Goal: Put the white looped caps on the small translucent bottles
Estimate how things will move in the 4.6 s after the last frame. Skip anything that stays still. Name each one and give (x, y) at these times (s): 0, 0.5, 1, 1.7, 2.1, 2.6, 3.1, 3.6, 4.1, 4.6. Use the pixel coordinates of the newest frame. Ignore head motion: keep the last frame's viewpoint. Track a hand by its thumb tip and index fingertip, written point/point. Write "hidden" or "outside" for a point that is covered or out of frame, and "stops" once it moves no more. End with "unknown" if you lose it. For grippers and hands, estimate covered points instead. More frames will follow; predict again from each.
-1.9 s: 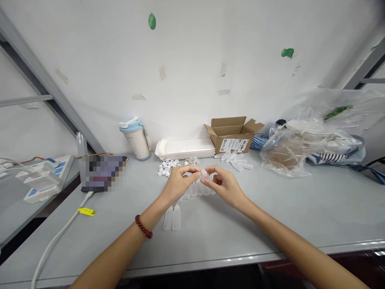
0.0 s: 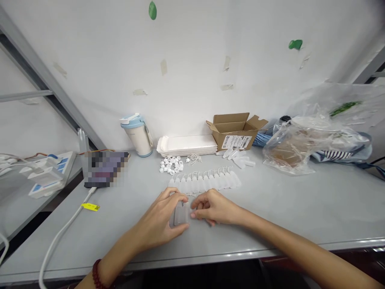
small translucent bottle: hidden hidden hidden hidden hidden (237, 160) (237, 160) (234, 161) (211, 169) (209, 170)
white looped cap: hidden hidden hidden hidden hidden (191, 159) (187, 156) (184, 160) (195, 166) (192, 163)
left hand: (182, 223)/(188, 205) (180, 229)/(180, 198) (178, 229)/(178, 202) (178, 229)/(177, 205) (177, 210)/(174, 194) (191, 162)/(193, 165) (187, 157)/(188, 160) (187, 158)/(188, 165) (195, 167)/(194, 173) (192, 165)/(191, 170)
right hand: (190, 217)/(193, 217) (190, 217)/(190, 213) (188, 216)/(191, 213) (186, 219)/(190, 215) (202, 187)/(202, 190) (239, 157)/(234, 153) (237, 161)/(236, 156) (238, 165)/(236, 161) (211, 173)/(209, 168) (211, 174)/(208, 169)

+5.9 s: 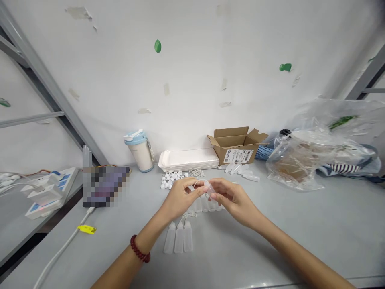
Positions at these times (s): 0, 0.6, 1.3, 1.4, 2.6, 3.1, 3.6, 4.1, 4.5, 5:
small translucent bottle: (210, 189) (212, 192) (212, 210) (210, 219) (196, 234) (196, 238) stops
small translucent bottle: hidden hidden hidden hidden hidden hidden hidden (234, 170) (232, 172) (226, 172)
white looped cap: (205, 184) (211, 181) (208, 197) (206, 205) (195, 221) stops
left hand: (207, 186)/(207, 194) (214, 200)/(214, 181) (213, 218)/(212, 196) (210, 227)/(211, 204) (203, 255)/(199, 223) (187, 177)/(191, 179) (196, 172)/(198, 175) (187, 172)/(190, 171) (189, 175)/(185, 173) (193, 177)/(192, 177)
right hand: (211, 193)/(205, 185) (214, 189)/(206, 182) (206, 201)/(203, 208) (204, 211)/(204, 218) (204, 244)/(201, 234) (231, 176)/(228, 178) (245, 172)/(235, 167) (240, 174)/(233, 168) (239, 174)/(232, 170) (231, 174)/(224, 170)

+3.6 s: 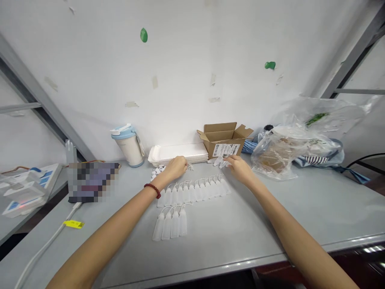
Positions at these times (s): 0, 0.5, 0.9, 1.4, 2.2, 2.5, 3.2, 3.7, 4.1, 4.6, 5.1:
small translucent bottle: hidden (222, 164) (220, 167) (213, 166) (197, 183) (196, 188) (199, 188) (196, 204) (191, 229) (190, 223) (190, 223)
white looped cap: hidden (176, 167) (175, 172) (178, 171) (191, 179) (193, 182) (199, 180) (194, 194) (191, 217) (189, 212) (189, 212)
left hand: (186, 167)/(188, 170) (176, 166)/(180, 166) (178, 170)/(175, 168) (182, 171)/(180, 171) (195, 180)/(195, 179) (198, 186)/(196, 188) (204, 198)/(201, 185) (196, 208)/(201, 196) (188, 242)/(195, 222) (191, 229)/(194, 209) (180, 168)/(183, 169)
right hand: (231, 166)/(223, 161) (228, 168)/(221, 162) (227, 168)/(220, 165) (218, 168)/(212, 164) (200, 185)/(195, 177) (196, 195)/(190, 177) (197, 185)/(194, 181) (195, 198)/(193, 198) (199, 227)/(208, 232) (197, 209)/(202, 216) (223, 160)/(214, 159)

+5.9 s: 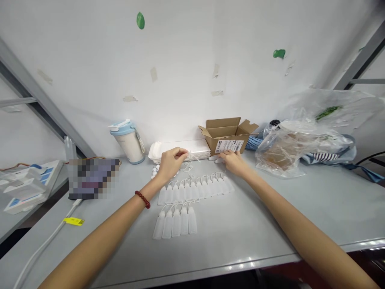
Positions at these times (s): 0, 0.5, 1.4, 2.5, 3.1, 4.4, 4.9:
small translucent bottle: (220, 160) (214, 159) (190, 180) (195, 181) (199, 179) (200, 221) (200, 221)
white looped cap: (188, 155) (188, 156) (183, 169) (192, 175) (199, 171) (198, 209) (198, 209)
left hand: (188, 154)/(189, 155) (189, 156)/(189, 155) (184, 166)/(184, 165) (198, 176)/(192, 166) (201, 186)/(203, 172) (199, 219)/(193, 201) (192, 175)/(188, 176)
right hand: (229, 161)/(220, 160) (218, 162)/(213, 159) (197, 187)/(192, 180) (197, 186)/(193, 172) (199, 178)/(199, 171) (218, 185)/(218, 191) (223, 157)/(218, 154)

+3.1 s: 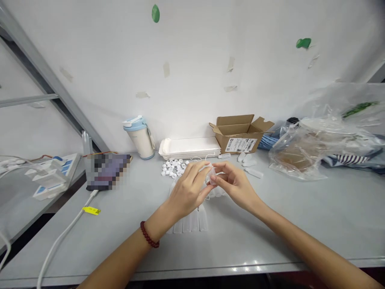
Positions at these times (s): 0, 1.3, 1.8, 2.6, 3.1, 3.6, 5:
small translucent bottle: (212, 177) (212, 218) stops
small translucent bottle: hidden hidden (227, 156) (213, 160) (208, 171) (212, 174) (215, 172)
white looped cap: (211, 169) (209, 207) stops
white looped cap: hidden hidden (203, 167) (198, 158) (202, 167) (208, 170) (213, 163)
left hand: (213, 183)/(216, 170) (211, 217)/(204, 198) (202, 172)/(198, 173) (199, 160)/(199, 163) (203, 168)/(205, 170) (206, 170)/(213, 170) (217, 181)/(218, 168)
right hand: (212, 175)/(211, 168) (230, 183)/(230, 190) (233, 155)/(229, 152) (215, 163)/(212, 159) (212, 176)/(207, 168) (216, 175)/(207, 168) (216, 169)/(215, 164)

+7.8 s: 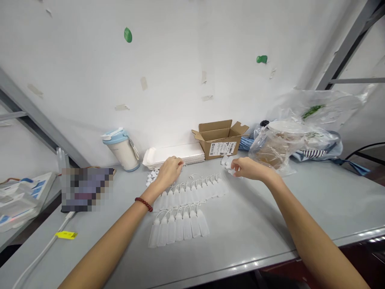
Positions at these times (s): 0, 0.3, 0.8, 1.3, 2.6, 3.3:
small translucent bottle: (231, 170) (232, 173) (197, 182) (196, 183) (195, 182) (199, 191)
white looped cap: (183, 163) (170, 170) (188, 179) (190, 178) (190, 177) (196, 182)
left hand: (180, 165)/(182, 167) (172, 168)/(172, 169) (189, 178)/(189, 177) (190, 178)/(192, 180) (191, 183)/(190, 180) (202, 202)/(200, 183)
right hand: (236, 173)/(232, 170) (238, 175)/(234, 175) (198, 184)/(196, 181) (196, 185)/(193, 181) (195, 181)/(193, 177) (200, 187)/(198, 185)

